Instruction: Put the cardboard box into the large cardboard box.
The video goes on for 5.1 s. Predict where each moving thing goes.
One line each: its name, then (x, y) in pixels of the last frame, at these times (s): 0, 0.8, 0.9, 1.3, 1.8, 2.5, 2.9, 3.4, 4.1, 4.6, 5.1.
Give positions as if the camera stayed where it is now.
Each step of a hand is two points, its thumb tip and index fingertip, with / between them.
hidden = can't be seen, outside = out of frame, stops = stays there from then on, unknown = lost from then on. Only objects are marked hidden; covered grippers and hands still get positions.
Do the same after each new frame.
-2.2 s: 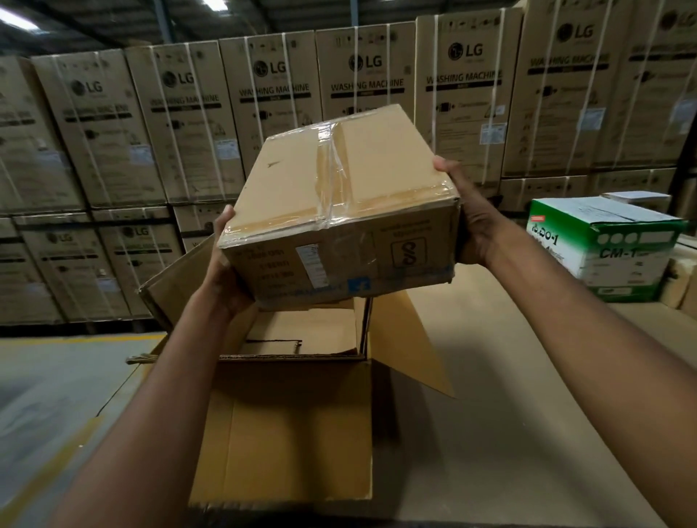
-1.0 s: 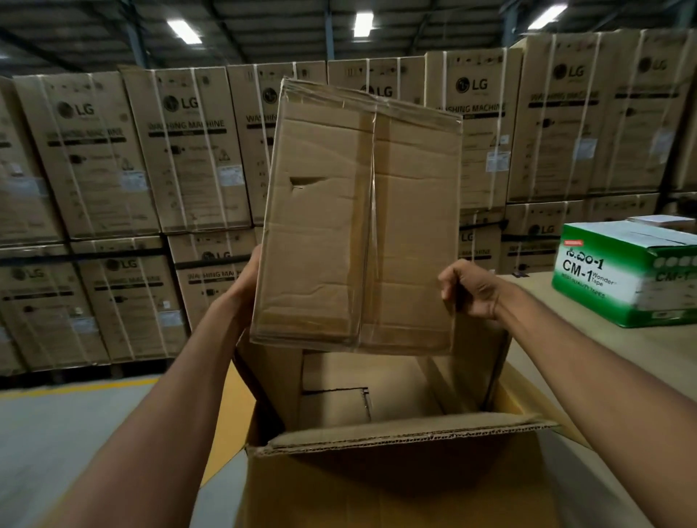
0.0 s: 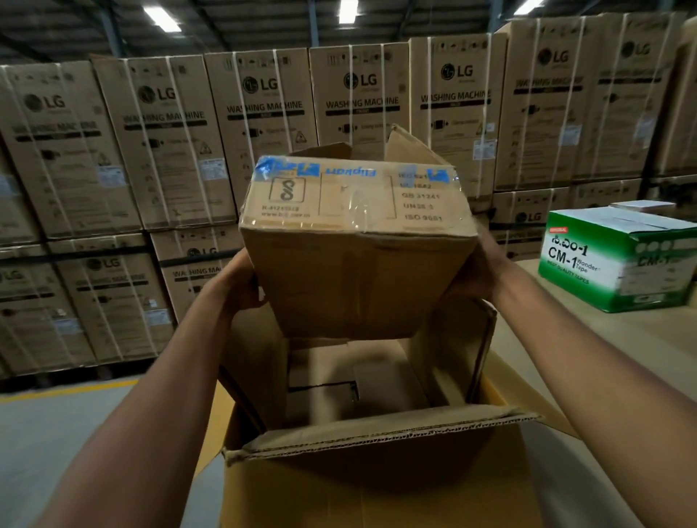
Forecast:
flat cardboard box with blue-printed tape: (354, 240) (351, 327) (351, 333) (355, 346) (360, 361) (358, 356) (357, 360) (362, 359) (359, 378) (357, 369) (352, 369)
left hand: (285, 250)/(291, 259) (281, 295)/(286, 297) (288, 294)/(286, 301) (308, 308)/(293, 324) (349, 363)/(326, 354) (296, 314)/(295, 312) (300, 348)/(300, 343) (328, 339)/(317, 351) (346, 370)/(332, 359) (332, 334)/(320, 295) (316, 321)/(312, 288)
right hand: (454, 211)/(419, 224) (394, 288)/(400, 302) (393, 290)/(397, 304) (395, 297)/(408, 317) (387, 352)/(408, 350) (413, 321)/(413, 317) (406, 339)/(404, 336) (389, 339)/(393, 346) (378, 359)/(376, 343) (380, 318)/(372, 283) (381, 319)/(366, 287)

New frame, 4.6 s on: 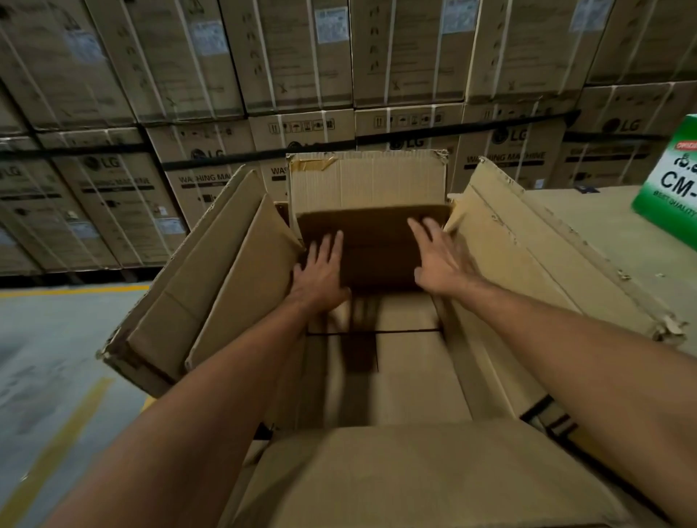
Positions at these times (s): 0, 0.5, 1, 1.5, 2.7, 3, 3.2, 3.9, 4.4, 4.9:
flat cardboard box with blue-printed tape: (381, 337) (374, 329) (381, 333) (387, 340) (396, 318) (387, 315) (381, 315) (383, 310) (384, 305) (372, 318)
left hand: (350, 288)/(337, 232) (330, 263)/(326, 218) (340, 280)/(336, 236) (364, 334)/(358, 292) (473, 448)/(426, 422) (445, 438)/(405, 414) (439, 428)/(401, 410) (426, 448)/(409, 435) (397, 446)/(383, 434) (449, 358)/(428, 317)
right hand: (419, 271)/(414, 218) (418, 267)/(402, 220) (424, 268)/(418, 254) (448, 345)/(438, 331) (527, 394)/(530, 389) (538, 395)/(545, 385) (534, 409)/(543, 401) (535, 411)/(538, 412) (532, 413)/(538, 419) (496, 334)/(499, 331)

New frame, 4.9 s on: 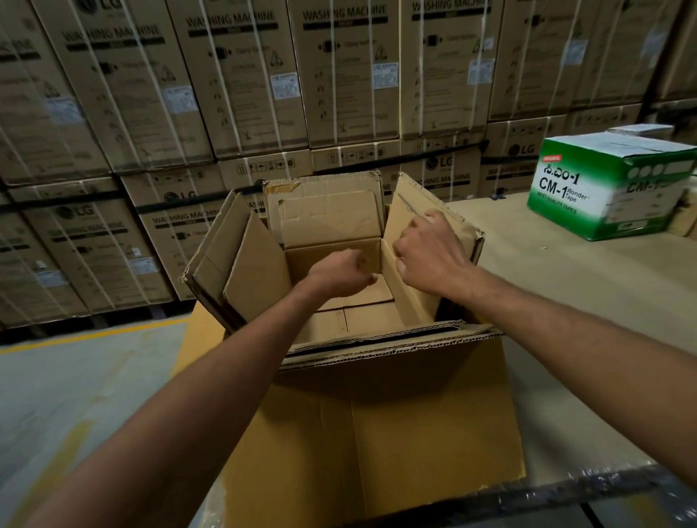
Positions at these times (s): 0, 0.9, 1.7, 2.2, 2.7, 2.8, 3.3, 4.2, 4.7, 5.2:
green and white CM-1 tape box: (608, 185) (608, 185) (608, 185) (608, 185) (608, 185) (608, 185) (604, 193) (587, 184) (584, 186) (604, 147)
left hand: (380, 274)/(368, 259) (616, 210)/(600, 187) outside outside outside outside (678, 135)/(640, 144) (645, 141)/(626, 135) (675, 131)/(639, 128) outside
right hand: (401, 254)/(405, 256) (645, 228)/(640, 216) outside outside outside outside outside outside outside outside

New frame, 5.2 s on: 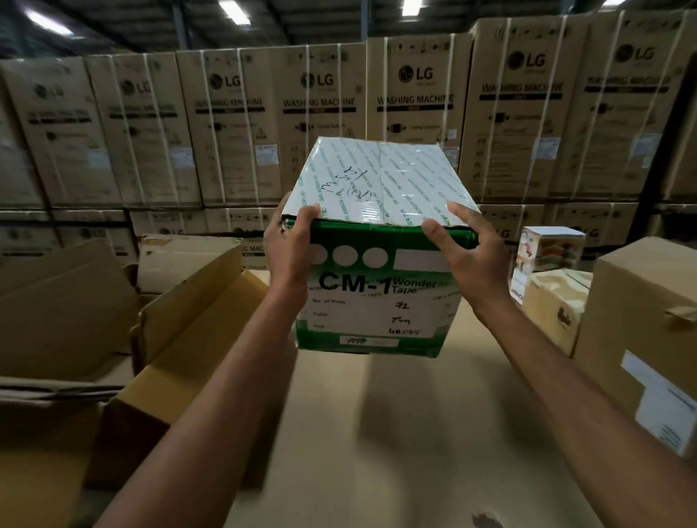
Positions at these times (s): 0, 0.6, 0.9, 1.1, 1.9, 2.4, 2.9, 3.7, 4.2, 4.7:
green and white CM-1 tape box: (378, 248) (234, 151) (132, 125) (94, 145) (151, 283) (162, 301) (172, 311) (169, 315) (169, 317) (164, 318)
left hand: (310, 208)/(301, 200) outside/(10, 103) outside outside outside outside (2, 290)/(18, 293) outside/(18, 293) outside/(3, 282) outside
right hand: (424, 222)/(445, 201) (166, 179)/(220, 93) (11, 159)/(81, 87) outside/(53, 113) (14, 291)/(76, 247) (27, 311)/(80, 270) (52, 329)/(97, 293) (43, 288)/(56, 306) (66, 270)/(70, 272) outside

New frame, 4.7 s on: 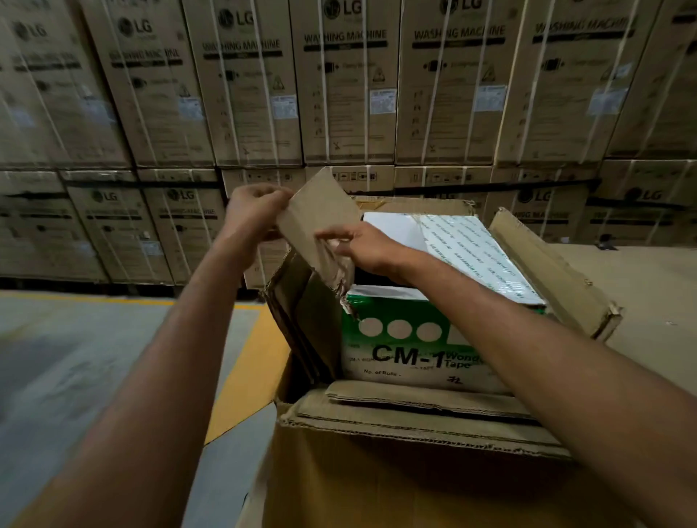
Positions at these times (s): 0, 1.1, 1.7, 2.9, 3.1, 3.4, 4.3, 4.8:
left hand: (285, 201)/(292, 196) (473, 261)/(489, 247) (539, 284)/(549, 273) (445, 192)/(424, 215) (438, 260)/(425, 274) (419, 331)/(408, 332) (397, 261)/(393, 223) (383, 234)/(383, 201)
right hand: (337, 245)/(317, 235) (490, 224)/(467, 224) (587, 270)/(575, 262) (501, 201)/(511, 220) (514, 299)/(506, 304) (491, 347)/(483, 345) (441, 263)/(437, 233) (442, 236)/(438, 204)

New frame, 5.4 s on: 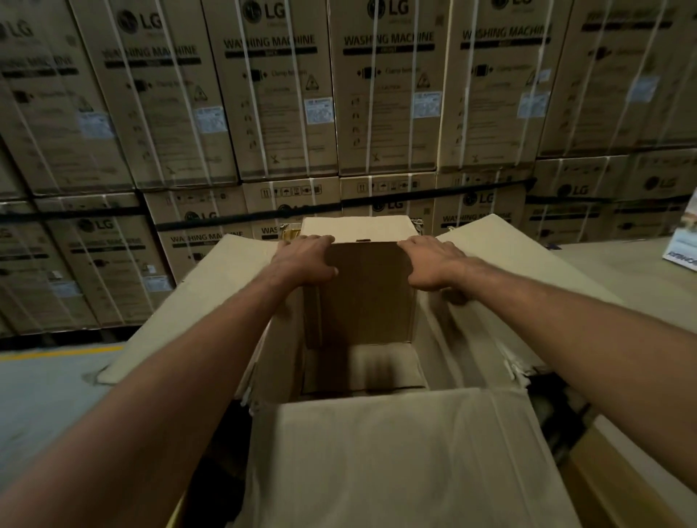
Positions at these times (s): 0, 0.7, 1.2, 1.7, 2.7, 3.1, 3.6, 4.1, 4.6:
green and white CM-1 tape box: (370, 343) (313, 312) stops
left hand: (337, 267)/(332, 232) outside/(641, 379) outside outside outside outside outside outside outside
right hand: (413, 277)/(401, 242) outside outside outside outside outside outside outside outside

